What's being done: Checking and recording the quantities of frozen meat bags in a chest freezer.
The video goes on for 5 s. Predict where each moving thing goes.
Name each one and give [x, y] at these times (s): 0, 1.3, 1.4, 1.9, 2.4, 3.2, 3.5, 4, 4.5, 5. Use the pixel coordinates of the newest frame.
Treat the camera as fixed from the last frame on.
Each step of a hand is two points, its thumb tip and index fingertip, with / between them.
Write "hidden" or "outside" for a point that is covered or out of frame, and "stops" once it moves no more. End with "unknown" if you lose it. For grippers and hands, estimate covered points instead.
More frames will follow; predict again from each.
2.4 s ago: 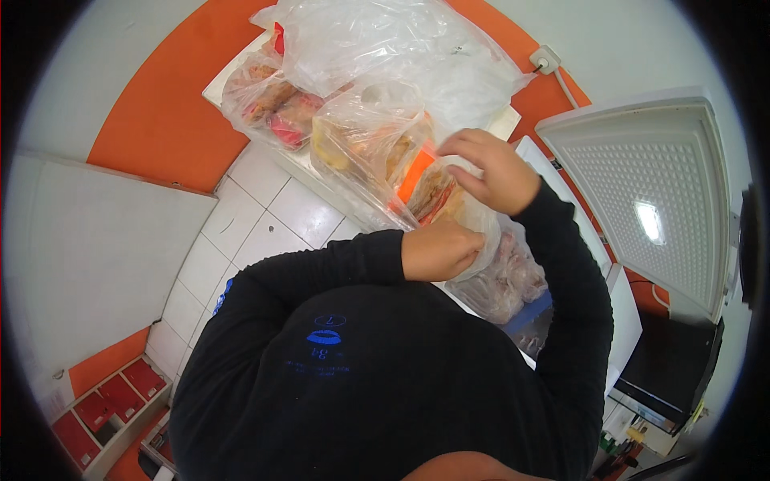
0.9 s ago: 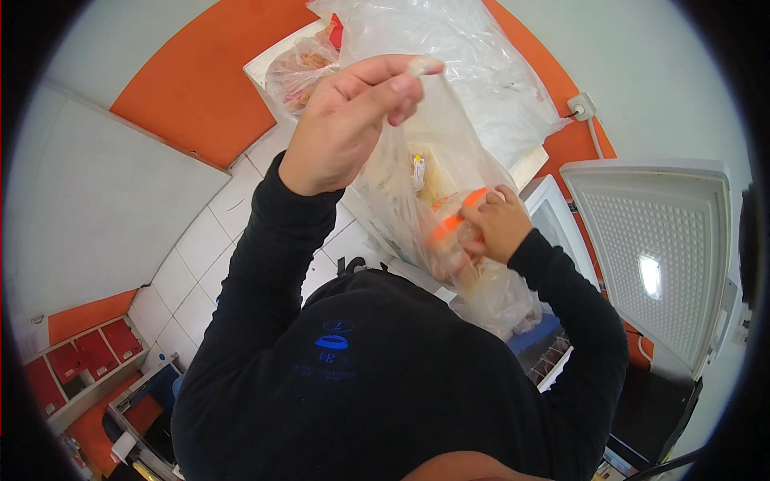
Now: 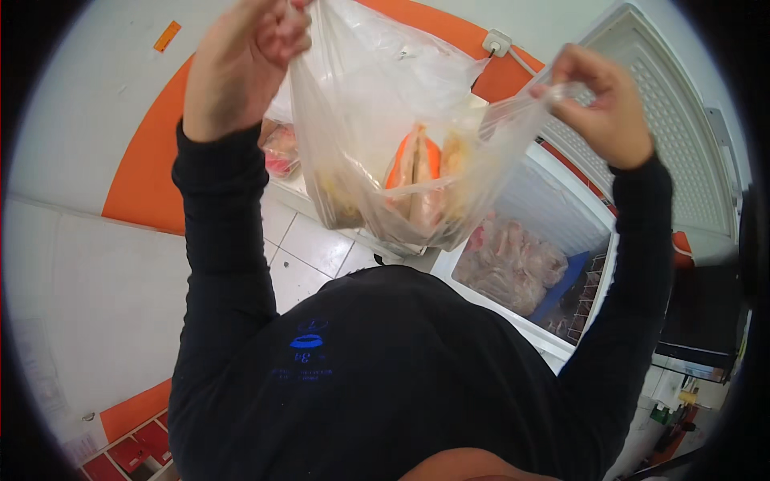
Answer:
clear plastic bag of orange and yellow frozen food packs: [397, 186] [395, 198] [394, 203] [421, 202] [425, 204] [421, 201] [422, 195] [425, 198] [406, 187] [397, 187]
left hand: outside [543, 124]/[525, 116] [544, 153]/[527, 136] [439, 157]/[427, 131] [454, 140]/[449, 131] [444, 133]/[447, 138] [439, 134]/[443, 136] [431, 119]/[434, 115] [433, 79]/[431, 82] [396, 96]/[390, 97]
right hand: [550, 107]/[562, 101] [425, 131]/[417, 117] [420, 132]/[419, 117] [474, 98]/[431, 97] [489, 105]/[456, 94] [476, 96]/[443, 97] [484, 93]/[454, 98] [447, 121]/[460, 124] [456, 122]/[470, 132] [458, 212]/[464, 223]

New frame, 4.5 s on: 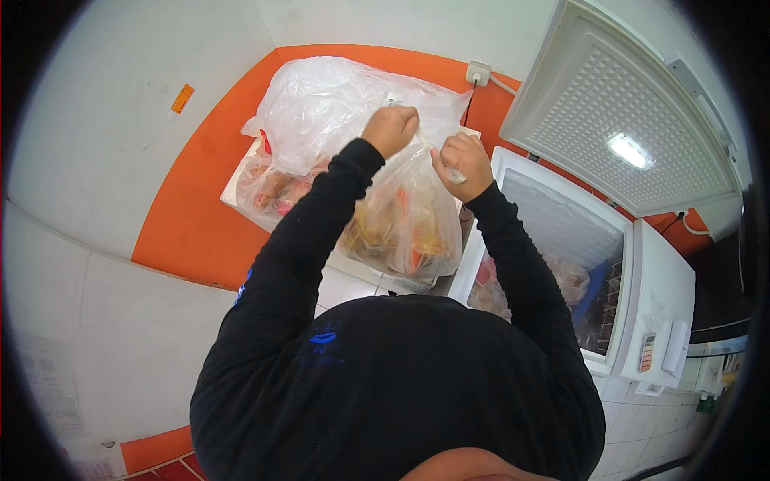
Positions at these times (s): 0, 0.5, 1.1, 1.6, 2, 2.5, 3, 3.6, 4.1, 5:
clear plastic bag of orange and yellow frozen food packs: [403, 222] [399, 225] [400, 232] [413, 240] [414, 252] [411, 238] [409, 237] [408, 238] [399, 233] [428, 240]
left hand: [414, 120]/[414, 123] [391, 141]/[386, 143] [383, 123]/[381, 125] [438, 164]/[445, 176] [457, 181]/[465, 176] [424, 197]/[427, 190] [427, 189]/[430, 192] [424, 182]/[430, 175] [417, 182]/[420, 183] [329, 184]/[331, 173]
right hand: [437, 156]/[451, 163] [454, 239]/[462, 248] [452, 204]/[455, 202] [445, 172]/[433, 175] [428, 194]/[422, 190] [437, 185]/[438, 177] [431, 185]/[428, 186] [441, 182]/[442, 182] [437, 212]/[448, 215] [468, 238]/[473, 234]

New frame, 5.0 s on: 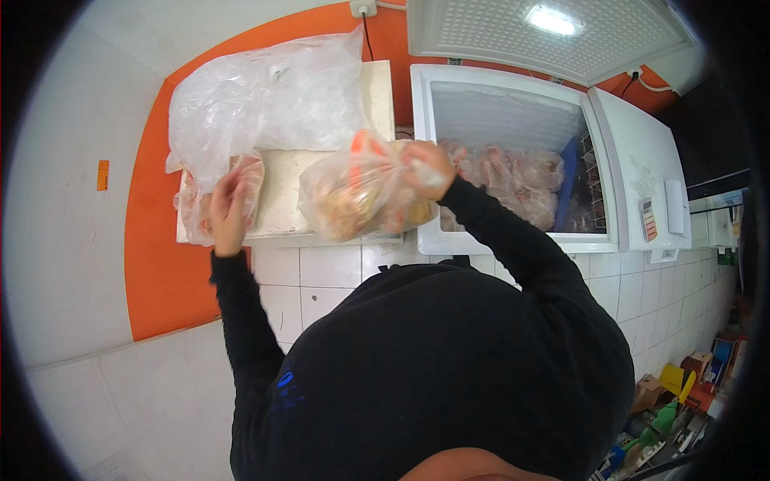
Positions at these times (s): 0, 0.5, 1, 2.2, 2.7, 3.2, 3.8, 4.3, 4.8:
clear plastic bag of orange and yellow frozen food packs: [365, 190] [517, 181] [446, 220] [462, 214] stops
left hand: [243, 187]/[241, 175] [373, 357]/[370, 356] [405, 411]/[404, 420] [419, 333]/[412, 334] [479, 295]/[469, 298] [533, 288]/[525, 288] [523, 276]/[515, 274] [512, 277]/[502, 276] unknown
right hand: [403, 171]/[406, 165] [509, 182]/[514, 179] [463, 225]/[461, 222] [550, 320]/[542, 322] [640, 237]/[645, 230] [633, 234]/[643, 213] [635, 222]/[642, 208] [646, 228]/[654, 219] [641, 230]/[647, 221]

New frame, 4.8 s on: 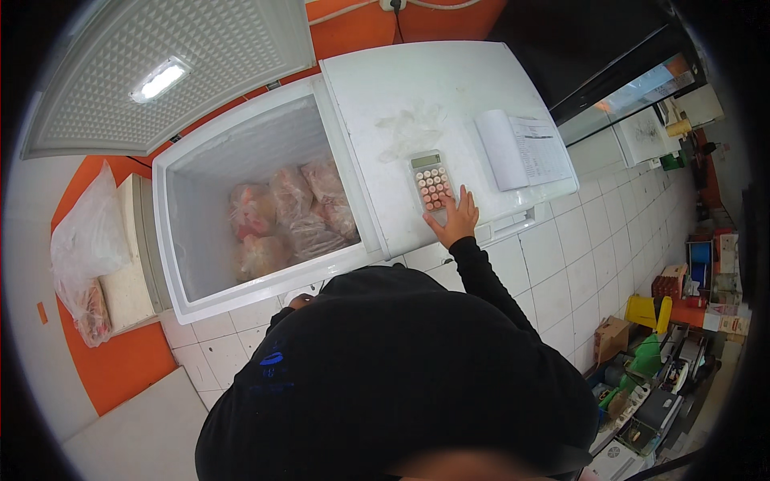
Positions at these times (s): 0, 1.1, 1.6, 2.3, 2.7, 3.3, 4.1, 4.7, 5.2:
white paper logbook: [523, 150] [523, 150] [517, 154] [520, 152] [516, 152] [509, 161] stops
black pencil: hidden hidden hidden [507, 196] [503, 197] [544, 154] [531, 163] [521, 161] [516, 169]
right hand: [426, 214]/[443, 194] [463, 198]/[478, 181] [523, 158]/[522, 155] [505, 174]/[502, 162] [508, 200]/[503, 169] [562, 164]/[556, 159] [541, 157]/[545, 158] [506, 157]/[509, 152] [501, 163]/[507, 163]

